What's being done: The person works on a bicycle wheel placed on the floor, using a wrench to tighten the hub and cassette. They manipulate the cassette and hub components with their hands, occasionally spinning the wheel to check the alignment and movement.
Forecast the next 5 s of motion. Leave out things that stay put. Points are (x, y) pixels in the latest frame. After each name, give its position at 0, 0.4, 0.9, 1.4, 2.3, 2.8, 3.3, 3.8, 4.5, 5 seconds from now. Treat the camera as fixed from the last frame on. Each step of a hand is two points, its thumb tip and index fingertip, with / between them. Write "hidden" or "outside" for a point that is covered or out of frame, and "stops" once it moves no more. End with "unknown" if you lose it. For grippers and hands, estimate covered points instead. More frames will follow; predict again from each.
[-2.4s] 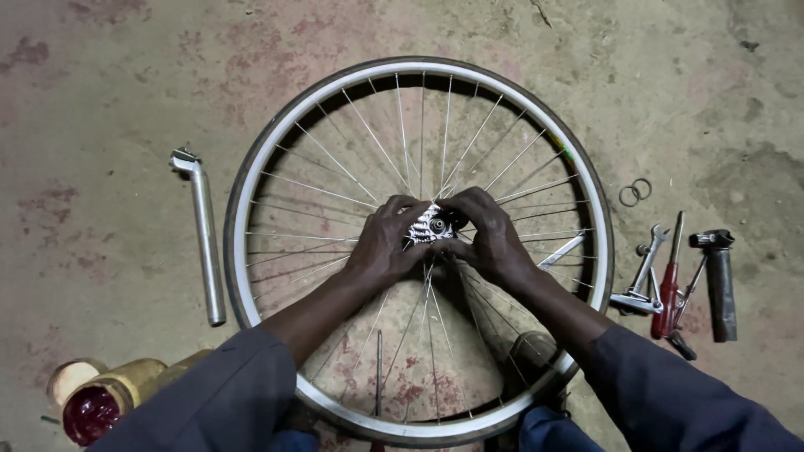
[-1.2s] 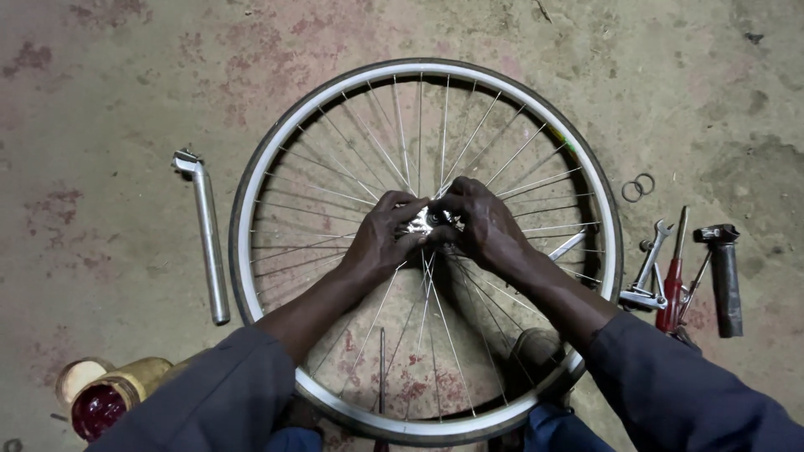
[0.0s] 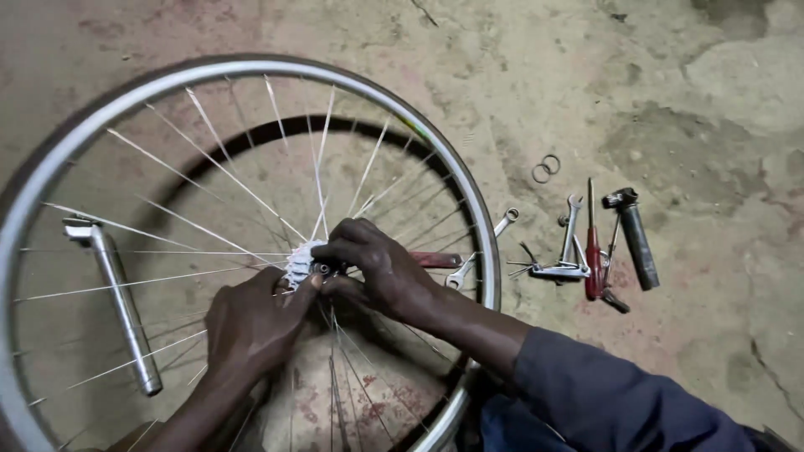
bicycle wheel with silver cassette: (258, 274) (240, 244) (237, 237) (181, 256) (197, 274) (322, 304) (320, 297) (273, 282) (292, 278) (232, 281)
left hand: (321, 286)/(290, 289) (341, 287)/(305, 295) (343, 288)/(298, 291) (330, 283)/(269, 250) (342, 293)/(289, 291) (303, 275)/(293, 288) (293, 270)/(288, 292) (309, 274)/(289, 289) (307, 276)/(293, 290) (225, 278)/(234, 304)
right hand: (321, 294)/(321, 258) (344, 295)/(343, 249) (345, 298)/(341, 252) (345, 289)/(338, 244) (363, 306)/(363, 258) (340, 266)/(323, 234) (324, 264)/(313, 242) (333, 275)/(322, 248) (405, 205)/(407, 183) (590, 189)/(583, 183)

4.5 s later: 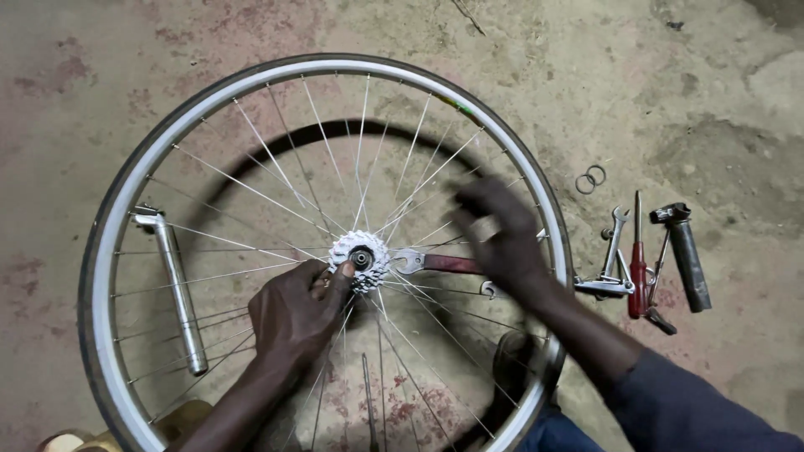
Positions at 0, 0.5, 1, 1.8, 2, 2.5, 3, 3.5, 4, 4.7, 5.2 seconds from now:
bicycle wheel with silver cassette: (330, 270) (276, 272) (191, 289) (124, 268) (154, 274) (272, 265) (333, 285) (345, 291) stops
left hand: (345, 270)/(330, 282) (270, 262)/(275, 288) (162, 278)/(190, 301) (89, 278)/(146, 307) (131, 280)/(180, 309) (253, 270)/(265, 293) (345, 285)/(337, 285) (357, 286)/(346, 290) (358, 290)/(348, 297) (364, 300)/(347, 291) (361, 303)/(346, 298)
right hand: (449, 211)/(454, 189) (649, 213)/(642, 206) (575, 276)/(570, 267) (534, 293)/(527, 279) (533, 287)/(530, 274) (617, 292)/(624, 277) (642, 291)/(649, 280) (648, 288)/(646, 282) (655, 297)/(650, 288) (644, 304)/(636, 288) (643, 307)/(642, 305)

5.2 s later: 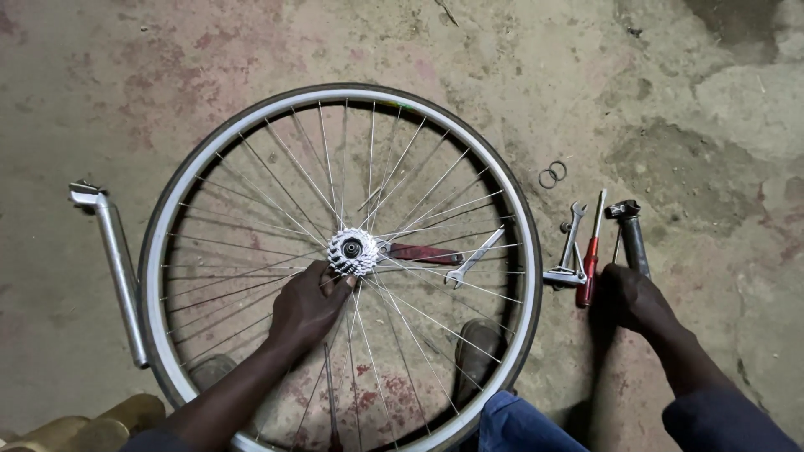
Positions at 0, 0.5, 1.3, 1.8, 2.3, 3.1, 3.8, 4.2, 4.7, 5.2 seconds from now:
bicycle wheel with silver cassette: (342, 270) (349, 272) (349, 272) (352, 278) (337, 274) (318, 269) (318, 269) (318, 270) (311, 270) (309, 270)
small cassette lockring: hidden (551, 259) (385, 307) (397, 264) (393, 250) (375, 250) stops
left hand: (352, 281)/(335, 278) (332, 273)/(306, 259) (371, 304)/(368, 311) (328, 306)/(316, 256) (358, 291)/(333, 264) (352, 288)/(333, 267) (351, 287)/(333, 266) (348, 281)/(332, 259) (368, 276)/(353, 232) (367, 282)/(356, 229)
right hand: (606, 292)/(605, 290) (551, 259)/(546, 251) (380, 326)/(377, 296) (391, 282)/(385, 258) (387, 269)/(382, 239) (368, 270)/(370, 245) (371, 264)/(373, 249) (372, 261)/(373, 252) (372, 264)/(378, 251) (371, 260)/(371, 255)

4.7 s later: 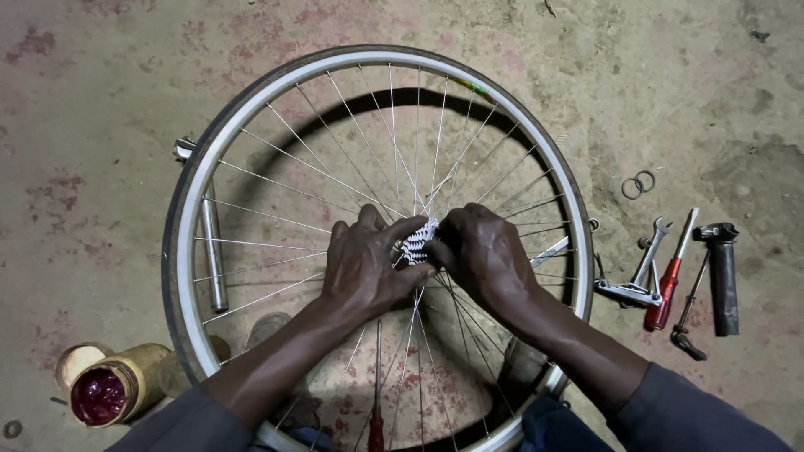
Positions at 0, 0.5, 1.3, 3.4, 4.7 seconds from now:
bicycle wheel with silver cassette: (379, 252) (377, 252) (378, 253) (409, 262) (384, 239)
lockring tool with dark tubular handle: (722, 277) (722, 277) (722, 277) (781, 249) (506, 268)
left hand: (430, 267)/(420, 219) (428, 272)/(423, 216) (425, 265)/(427, 217) (407, 280)/(405, 220) (436, 271)/(438, 212)
right hand: (435, 255)/(443, 243) (436, 251)/(436, 246) (433, 248)/(439, 250) (777, 231)/(791, 223) (466, 283)/(472, 233)

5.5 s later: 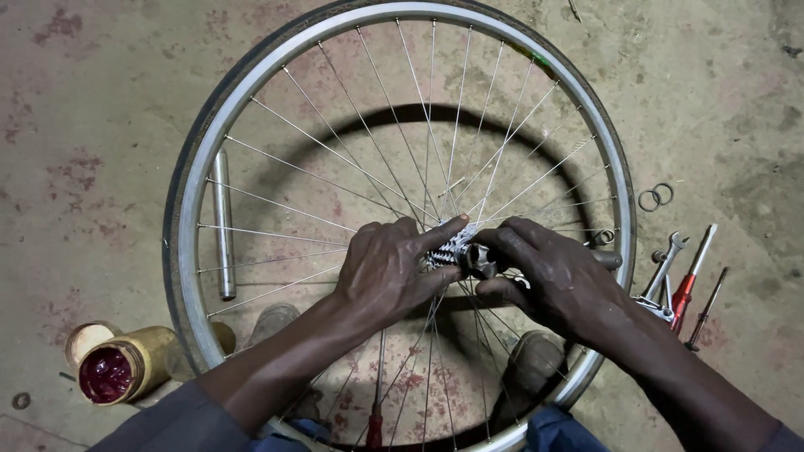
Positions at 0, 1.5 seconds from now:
bicycle wheel with silver cassette: (402, 232) (396, 259)
lockring tool with dark tubular handle: (534, 261) (510, 258)
left hand: (456, 271)/(464, 220) (438, 272)/(437, 220)
right hand: (484, 291)/(483, 243) (466, 267)/(475, 231)

